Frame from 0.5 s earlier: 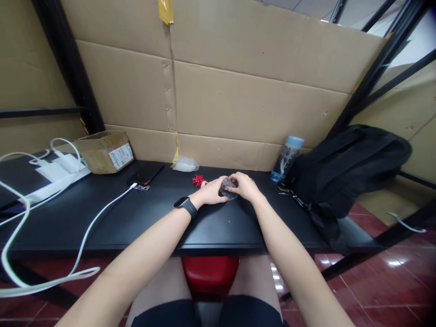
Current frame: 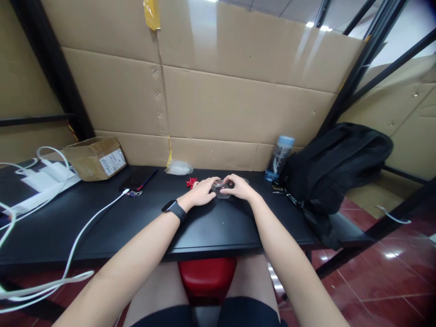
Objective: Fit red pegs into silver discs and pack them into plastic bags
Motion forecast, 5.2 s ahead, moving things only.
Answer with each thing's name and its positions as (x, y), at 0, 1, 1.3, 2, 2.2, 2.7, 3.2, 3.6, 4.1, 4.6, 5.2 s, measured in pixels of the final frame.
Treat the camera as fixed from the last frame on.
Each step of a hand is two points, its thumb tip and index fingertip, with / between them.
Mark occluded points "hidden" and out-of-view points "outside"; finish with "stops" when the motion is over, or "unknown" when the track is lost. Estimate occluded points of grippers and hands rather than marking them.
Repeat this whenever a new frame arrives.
clear plastic bag: (220, 188) (220, 190) (220, 188) (222, 188) (221, 188) (219, 192) (219, 190) (215, 181) (194, 168) (199, 169) (199, 169)
left hand: (213, 195)/(221, 180) (211, 198)/(215, 191) (215, 192)/(215, 189) (222, 191)/(221, 189) (217, 192)/(220, 183) (212, 189)/(214, 182) (212, 189)/(218, 185) (179, 170)/(183, 167) (186, 179)/(189, 179) (190, 179)/(190, 181) (204, 180)/(209, 182)
right hand: (222, 190)/(222, 186) (228, 191)/(225, 188) (226, 188)/(225, 188) (226, 190)/(222, 188) (227, 191)/(221, 185) (225, 195)/(224, 189) (224, 193)/(223, 189) (223, 187)/(221, 182) (207, 177)/(199, 169) (240, 177)/(239, 174) (240, 185)/(240, 178)

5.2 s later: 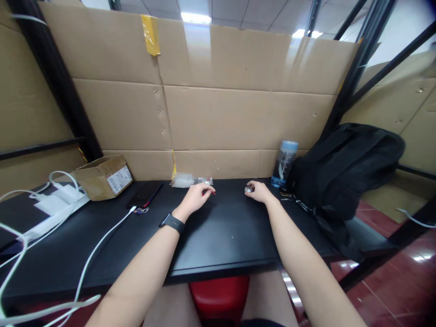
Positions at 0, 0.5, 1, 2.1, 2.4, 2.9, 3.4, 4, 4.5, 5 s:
silver disc: (248, 190) (249, 189) (219, 186) (217, 186) (218, 188) (225, 195) (226, 208) stops
silver disc: hidden hidden (250, 191) (250, 191) (250, 191) hidden hidden (249, 190) (246, 186) (219, 187)
red peg: (213, 192) (218, 196) (214, 187) (215, 186) (216, 188) (227, 191) (227, 203) (227, 207) stops
red peg: hidden hidden hidden hidden hidden hidden hidden (193, 185) (215, 189) (216, 187)
left hand: (211, 192)/(215, 193) (216, 197)/(218, 198) (214, 188)/(216, 188) (214, 189)/(215, 188) (214, 189)/(216, 188) (188, 195)/(198, 189) (187, 194)/(192, 193) (192, 186)/(192, 187) (213, 189)/(214, 192) (217, 188)/(217, 188)
right hand: (247, 193)/(246, 186) (247, 191)/(247, 185) (217, 193)/(219, 181) (218, 187)/(218, 189) (220, 191)/(220, 193) (230, 194)/(230, 196) (229, 200)/(229, 202) (248, 193)/(246, 190) (245, 190)/(243, 184) (218, 195)/(219, 183)

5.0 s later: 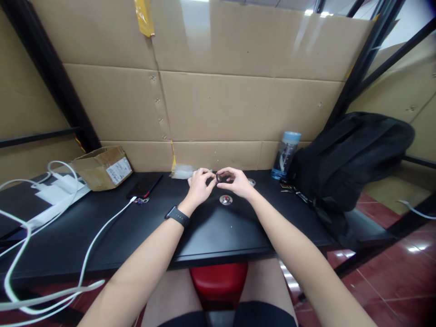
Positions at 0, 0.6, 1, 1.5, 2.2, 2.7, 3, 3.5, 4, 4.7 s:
clear plastic bag: hidden hidden hidden hidden hidden hidden hidden hidden (205, 174) (235, 193)
silver disc: (225, 200) (225, 200) (225, 200) (225, 200) (218, 183) (218, 183) (218, 183) (224, 181) (232, 174) (236, 172)
silver disc: (218, 178) (216, 176) (219, 178) (221, 188) (220, 183) (219, 183) (219, 183) (225, 181) (234, 175) (238, 172)
red peg: (226, 198) (226, 198) (226, 198) (226, 198) (215, 182) (214, 182) (215, 183) (220, 182) (227, 174) hidden
red peg: (215, 178) (214, 175) (217, 178) (221, 183) (223, 183) hidden hidden hidden (236, 174) (241, 172)
left hand: (216, 179)/(216, 179) (214, 179)/(215, 179) (216, 178)/(216, 178) (219, 184)/(218, 185) (214, 183)/(215, 184) (215, 182)/(216, 183) (213, 181)/(213, 182) (185, 186)/(188, 181) (207, 181)/(212, 176) (230, 204)/(232, 199)
right hand: (217, 186)/(218, 174) (215, 185)/(219, 176) (220, 177)/(219, 181) (222, 180)/(222, 182) (222, 183)/(224, 184) (219, 181)/(218, 176) (218, 186)/(217, 177) (223, 181)/(223, 175) (230, 175)/(231, 168) (234, 177)/(233, 169)

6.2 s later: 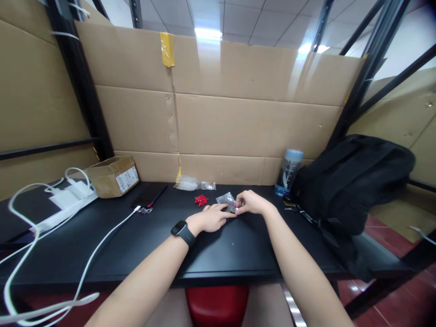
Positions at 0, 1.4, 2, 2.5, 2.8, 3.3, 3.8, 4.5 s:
left hand: (225, 221)/(236, 217) (228, 215)/(231, 213) (229, 214)/(228, 197) (219, 207)/(221, 205) (217, 200)/(219, 199) (218, 200)/(221, 196) (218, 203)/(223, 194) (218, 206)/(223, 198)
right hand: (236, 215)/(238, 209) (233, 204)/(231, 197) (233, 205)/(230, 197) (233, 205)/(229, 199) (232, 203)/(231, 204) (235, 204)/(232, 198) (230, 204)/(225, 196) (232, 213)/(229, 206)

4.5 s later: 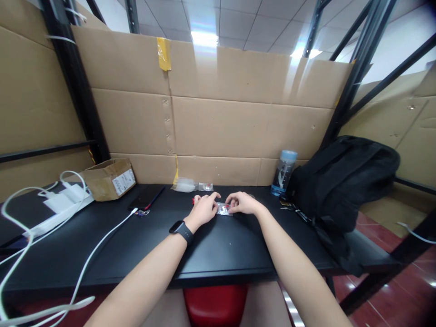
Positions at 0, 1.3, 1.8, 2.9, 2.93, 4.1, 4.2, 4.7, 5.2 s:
clear plastic bag: (223, 209) (220, 187) stops
silver disc: hidden hidden (248, 198) (215, 189) (215, 189) (230, 203) (230, 204) stops
red peg: hidden hidden (199, 197) (212, 190) (212, 190) (231, 199) (232, 199) stops
left hand: (216, 207)/(221, 199) (197, 198)/(199, 195) (197, 197)/(199, 199) (213, 191)/(215, 191) (214, 191)/(216, 191) (197, 188)/(199, 185) (195, 190)/(197, 189) (201, 203)/(202, 202) (203, 202)/(204, 204)
right hand: (230, 213)/(227, 206) (242, 199)/(242, 192) (246, 199)/(246, 196) (215, 197)/(218, 185) (215, 197)/(218, 185) (231, 198)/(230, 200) (233, 198)/(232, 200) (246, 202)/(245, 196) (248, 200)/(247, 194)

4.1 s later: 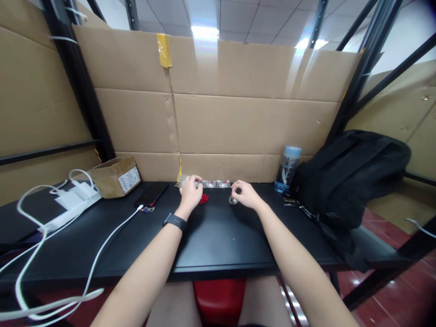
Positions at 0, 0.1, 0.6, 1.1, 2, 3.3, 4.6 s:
silver disc: hidden hidden (250, 194) (251, 194) (227, 188) (222, 185) (222, 187)
red peg: hidden hidden (206, 197) (207, 197) (216, 190) (222, 188) (222, 190)
left hand: (200, 185)/(202, 182) (198, 187)/(200, 186) (204, 200)/(205, 199) (206, 198)/(207, 201) (216, 191)/(216, 191) (221, 189)/(220, 184) (222, 191)/(220, 186)
right hand: (233, 195)/(233, 196) (235, 195)/(235, 197) (249, 198)/(248, 192) (251, 197)/(249, 190) (225, 192)/(227, 185) stops

